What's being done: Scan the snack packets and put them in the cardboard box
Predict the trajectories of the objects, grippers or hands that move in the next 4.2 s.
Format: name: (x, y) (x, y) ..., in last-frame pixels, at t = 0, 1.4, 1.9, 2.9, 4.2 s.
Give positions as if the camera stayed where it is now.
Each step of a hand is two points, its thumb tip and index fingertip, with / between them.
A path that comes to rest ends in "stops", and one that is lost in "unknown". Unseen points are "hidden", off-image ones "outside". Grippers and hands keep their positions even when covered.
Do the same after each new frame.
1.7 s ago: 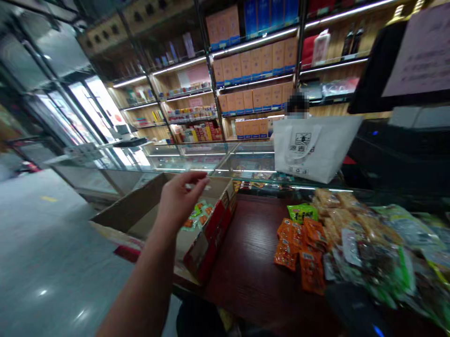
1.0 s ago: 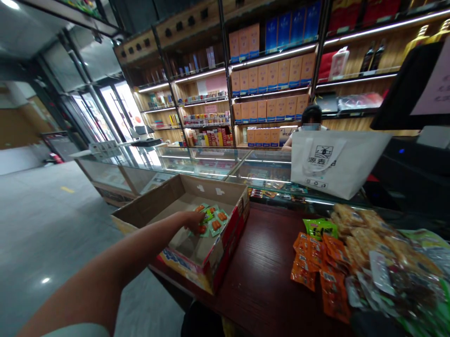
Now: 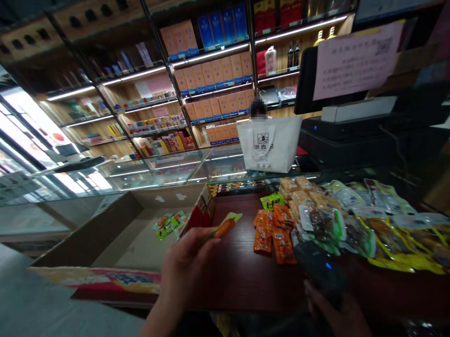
black handheld barcode scanner: hidden (328, 253) (328, 252) (308, 265) (315, 266)
green snack packet: (225, 227) (285, 264) (285, 275) (260, 230) (273, 194)
left hand: (218, 241)/(216, 233) (293, 274)/(284, 256) (285, 275)/(285, 269) (250, 237)/(246, 233) (266, 195)/(265, 194)

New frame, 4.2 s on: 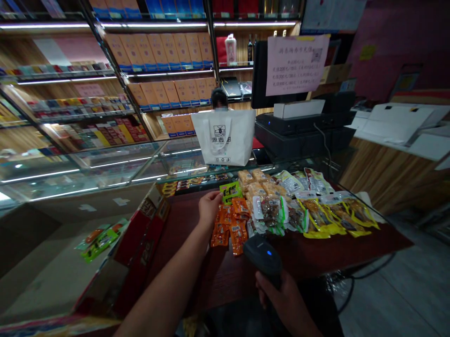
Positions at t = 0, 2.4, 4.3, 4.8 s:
black handheld barcode scanner: (264, 256) hidden (241, 258) (237, 252)
green snack packet: (101, 244) (162, 248) (207, 234) (202, 228)
left hand: (223, 193)/(222, 193) (150, 249)/(153, 241) (200, 245)/(197, 244) (196, 240)/(194, 240)

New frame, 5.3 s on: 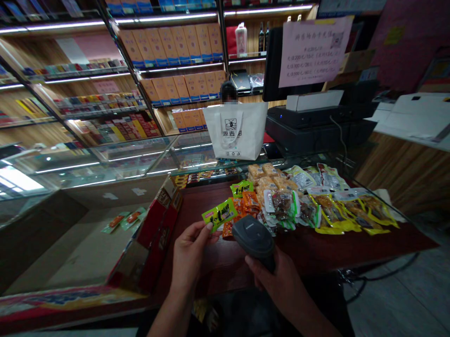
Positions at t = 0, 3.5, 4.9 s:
black handheld barcode scanner: (254, 238) (273, 241) (284, 190)
green snack packet: (220, 214) (215, 193) hidden
green snack packet: hidden (162, 221) (213, 199)
left hand: (214, 223)/(210, 223) (159, 232)/(165, 217) (211, 209)/(206, 210)
right hand: (246, 255)/(252, 259) (265, 258)/(264, 271) (265, 206)/(264, 209)

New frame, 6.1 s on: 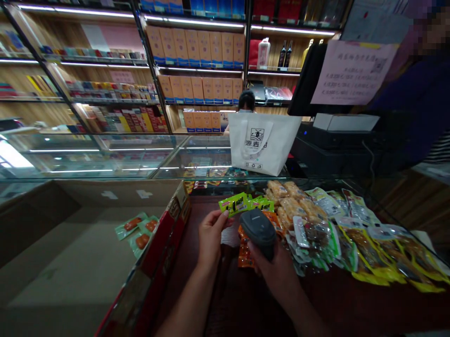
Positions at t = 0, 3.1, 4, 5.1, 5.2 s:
black handheld barcode scanner: (259, 231) hidden (351, 276) (342, 276) (341, 276)
green snack packet: (234, 204) (242, 217) stops
green snack packet: hidden (200, 259) (299, 292) (303, 295) (302, 291)
left hand: (230, 211)/(226, 212) (190, 262)/(189, 258) outside/(289, 300) outside/(303, 324) (315, 336)/(299, 318)

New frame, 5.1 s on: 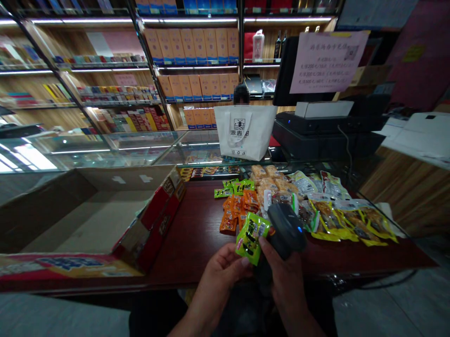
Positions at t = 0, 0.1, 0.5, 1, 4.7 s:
black handheld barcode scanner: (286, 227) (286, 228) (292, 224) (255, 222) (274, 242)
green snack packet: (252, 238) (252, 235) (229, 210) (223, 196) (227, 188)
left hand: (251, 259)/(247, 254) (248, 253)/(245, 250) (220, 220)/(215, 220) (212, 203)/(210, 201) (150, 207)/(146, 210)
right hand: (260, 238)/(265, 230) (259, 239)/(265, 229) (271, 235)/(268, 238) (244, 237)/(248, 240) (260, 265)/(259, 267)

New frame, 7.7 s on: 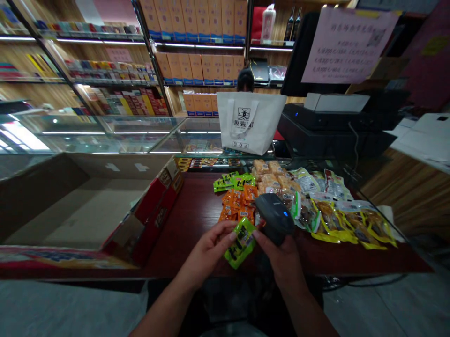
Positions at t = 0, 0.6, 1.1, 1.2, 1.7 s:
black handheld barcode scanner: (274, 215) (283, 208) (258, 217) stops
green snack packet: (240, 242) (232, 199) (228, 188) stops
left hand: (240, 238)/(241, 229) (227, 207)/(220, 208) (222, 198)/(217, 196) stops
right hand: (255, 231)/(258, 226) (262, 218)/(264, 221) (246, 227)/(248, 235) (245, 227)/(248, 234) (245, 227)/(248, 239)

